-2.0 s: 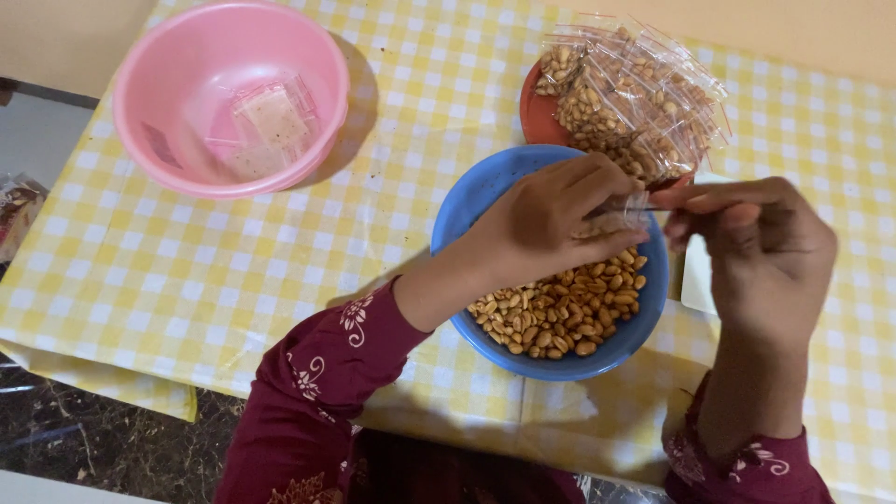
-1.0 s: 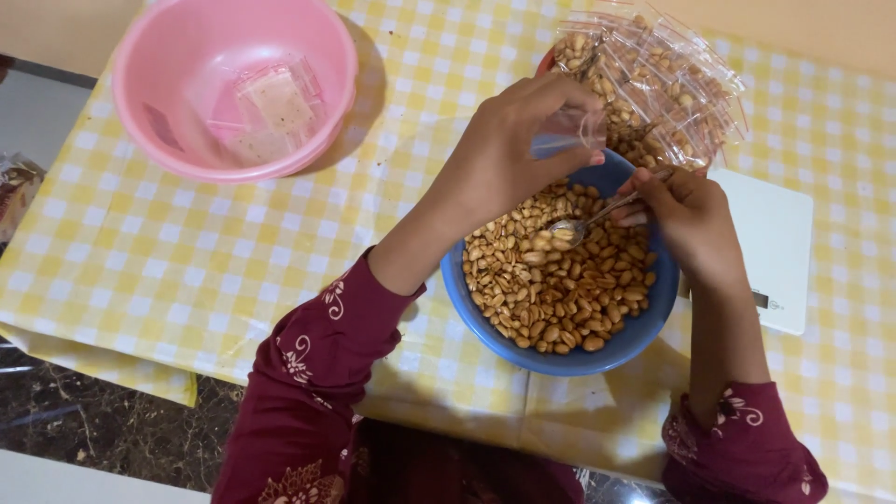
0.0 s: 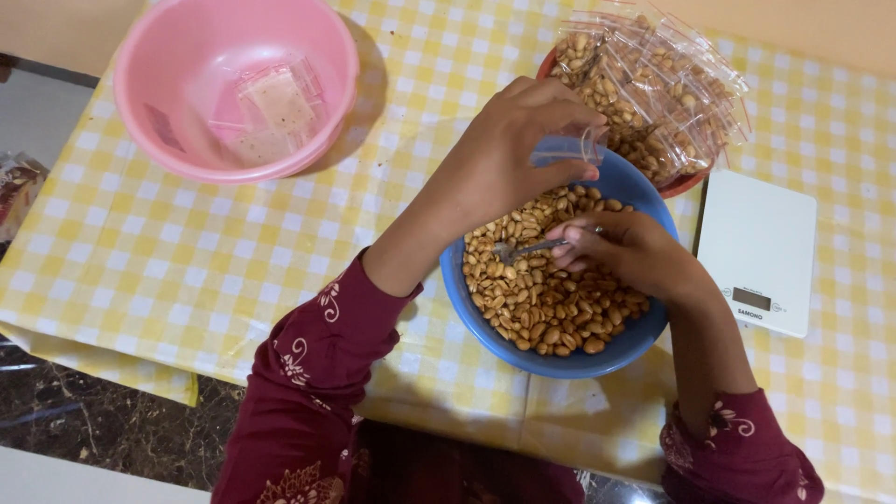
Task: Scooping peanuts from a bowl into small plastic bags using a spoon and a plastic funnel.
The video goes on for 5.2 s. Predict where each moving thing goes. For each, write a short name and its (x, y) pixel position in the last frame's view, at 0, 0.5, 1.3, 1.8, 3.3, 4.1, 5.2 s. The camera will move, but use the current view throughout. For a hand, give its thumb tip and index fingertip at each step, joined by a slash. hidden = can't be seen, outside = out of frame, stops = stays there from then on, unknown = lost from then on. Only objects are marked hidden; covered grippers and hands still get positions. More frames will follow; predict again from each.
metal spoon: (543, 246) (539, 254) (689, 215) (668, 208) (581, 236) (648, 219) (729, 210)
small clear zip bag: (566, 148) (563, 149) (535, 156) (568, 187) (553, 131) (606, 197) (615, 184)
left hand: (599, 173)/(605, 130) (595, 168)/(604, 130) (556, 186)/(560, 150) (590, 226)/(592, 188) (585, 169)/(594, 113) (622, 221)/(622, 185) (605, 203)/(621, 167)
right hand: (572, 230)/(549, 236) (573, 231)/(550, 244) (770, 190)/(728, 199) (743, 204)/(703, 203) (642, 188)/(615, 213) (668, 220)/(665, 215) (838, 213)/(796, 213)

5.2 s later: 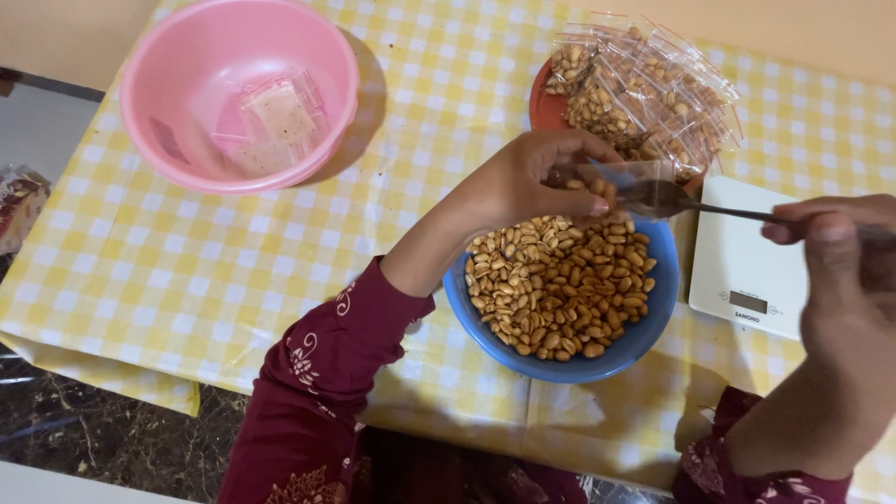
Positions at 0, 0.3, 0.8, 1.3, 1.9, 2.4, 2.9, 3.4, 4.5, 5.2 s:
metal spoon: (728, 211) (716, 205) (724, 203) (719, 225) (735, 221) (698, 249) (779, 167) (548, 238) (537, 262) (717, 194)
small clear zip bag: (616, 188) (627, 191) (635, 193) (645, 216) (647, 217) (609, 255) (559, 149) (554, 143) (562, 150) (571, 178)
left hand: (607, 206)/(622, 171) (608, 205)/(625, 173) (616, 200)/(638, 183) (619, 210)/(651, 184) (614, 228)/(646, 190) (619, 210)/(655, 236) (580, 117)/(605, 125) (562, 102)/(593, 107) (573, 116)/(597, 97) (596, 136)/(610, 163)
right hand: (834, 213)/(793, 214) (807, 210)/(784, 213) (816, 207)/(779, 209) (827, 211)/(794, 223) (855, 218)/(808, 220) (794, 244)/(758, 245) (847, 212)/(841, 178) (586, 221)/(568, 230) (568, 250)/(550, 252) (792, 193)/(772, 187)

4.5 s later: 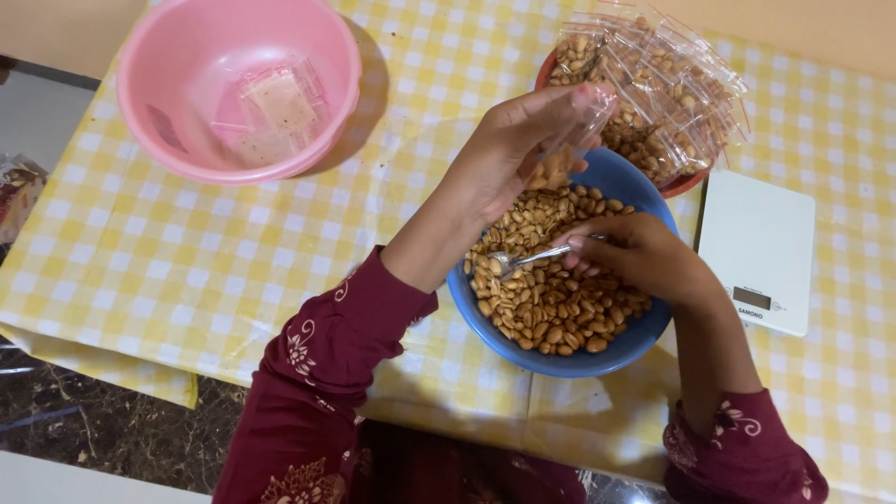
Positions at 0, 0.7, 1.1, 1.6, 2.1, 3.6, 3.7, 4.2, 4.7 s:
metal spoon: (540, 256) (724, 189) (691, 203) (676, 204) (547, 258) (719, 189) (734, 179) (687, 211) (698, 213)
small clear zip bag: (568, 141) (577, 171) (595, 210) (549, 123) (561, 132) (573, 168) (586, 190) (596, 217) (594, 215)
left hand: (581, 106)/(605, 88) (604, 127)/(617, 156) (629, 158)/(640, 215) (530, 64)/(590, 72) (551, 77)/(608, 92) (599, 129)/(614, 153) (611, 142)/(620, 175) (632, 160)/(647, 216) (634, 157)/(649, 211)
right hand: (572, 244)/(553, 247) (801, 188)/(780, 182) (751, 202)/(736, 194) (742, 210)/(713, 197) (583, 239)/(564, 243) (787, 182)/(771, 183) (803, 178)/(784, 181) (751, 207)/(727, 206) (783, 210)/(753, 215)

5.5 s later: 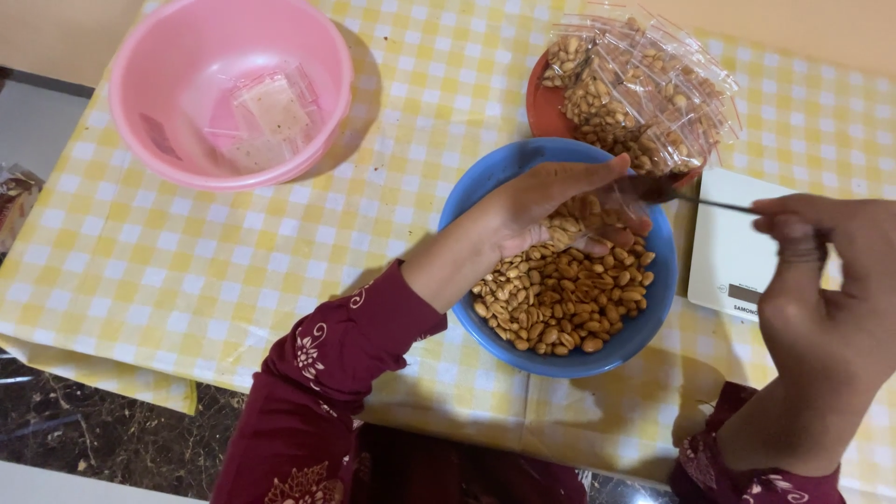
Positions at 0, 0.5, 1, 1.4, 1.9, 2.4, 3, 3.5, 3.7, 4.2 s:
metal spoon: (717, 204) (700, 201) (539, 249) (601, 236) (718, 191) (717, 198) (720, 211) (717, 215) (717, 217) (739, 210)
small clear zip bag: (592, 214) (558, 150) (560, 146) (543, 142) (585, 198) (594, 202) (597, 207) (593, 205) (594, 206) (588, 212)
left hand: (626, 160)/(644, 218) (578, 100)/(601, 135) (577, 92)/(610, 132) (559, 84)/(590, 129) (612, 144)/(622, 199) (611, 139)/(636, 200) (623, 214)/(632, 214) (620, 207)/(636, 211) (621, 210)/(626, 219) (621, 212)/(635, 217)
right hand: (793, 209)/(761, 216) (758, 213)/(728, 201) (571, 242)/(557, 241) (648, 227)/(634, 224) (777, 190)/(764, 187) (779, 209)/(758, 206) (798, 222)/(772, 221) (790, 231)/(769, 230) (800, 228)/(779, 228) (824, 209)/(804, 210)

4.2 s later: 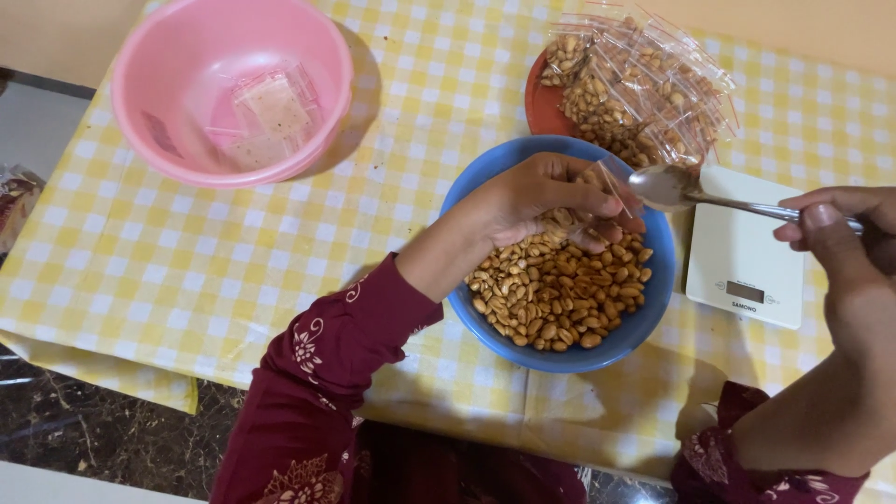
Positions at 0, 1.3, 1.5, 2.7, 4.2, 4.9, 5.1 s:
metal spoon: (735, 204) hidden hidden (593, 227) (562, 229) (607, 223) (616, 215)
small clear zip bag: (585, 206) (560, 236) (562, 236) (563, 255) (532, 109) (573, 97) (573, 97)
left hand: (617, 206)/(632, 211) (584, 228)/(589, 199) (574, 235)/(581, 220) (573, 243)/(582, 244) (537, 73)/(539, 77) (521, 51)/(524, 46) (388, 31)/(370, 51)
right hand: (819, 203)/(799, 204) (588, 228)/(594, 216) (596, 231)/(597, 224) (584, 253)/(587, 246) (595, 239)/(599, 228) (622, 223)/(630, 219) (647, 215)/(644, 209)

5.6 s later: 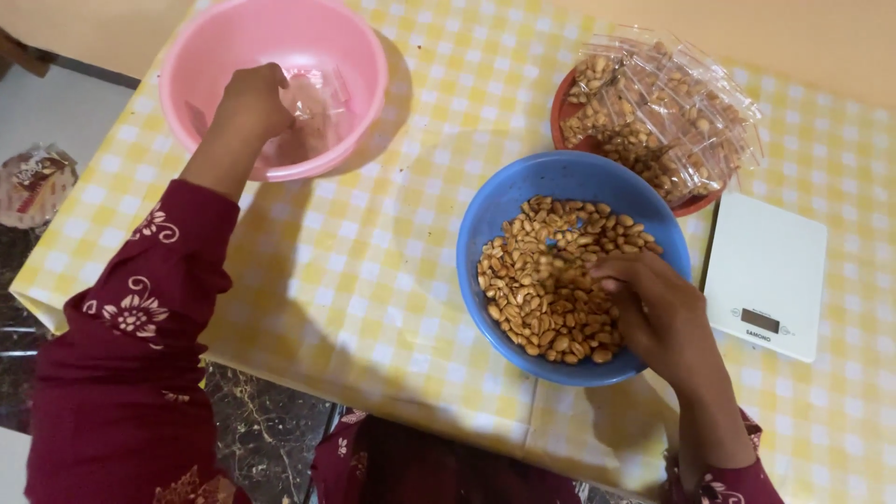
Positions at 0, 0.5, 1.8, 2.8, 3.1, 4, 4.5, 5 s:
metal spoon: (595, 277) (641, 256) (622, 286) (634, 305) (633, 278) (632, 282) (627, 276) (613, 287)
small clear zip bag: (307, 101) (424, 112) (589, 262) (582, 276) (580, 279) (566, 277) stops
left hand: (288, 125)/(282, 82) (438, 142)/(436, 81) (578, 289)/(607, 250) (604, 308)/(635, 278) (599, 305)/(614, 255) (595, 305)/(599, 249) (594, 314)/(614, 250) (587, 304)/(606, 258)
right hand: (615, 280)/(599, 273) (678, 263)/(660, 256) (587, 284)/(596, 282) (615, 292)/(622, 289) (646, 286)/(658, 279) (709, 283)/(698, 248) (691, 278)/(663, 259) (640, 298)/(619, 289)

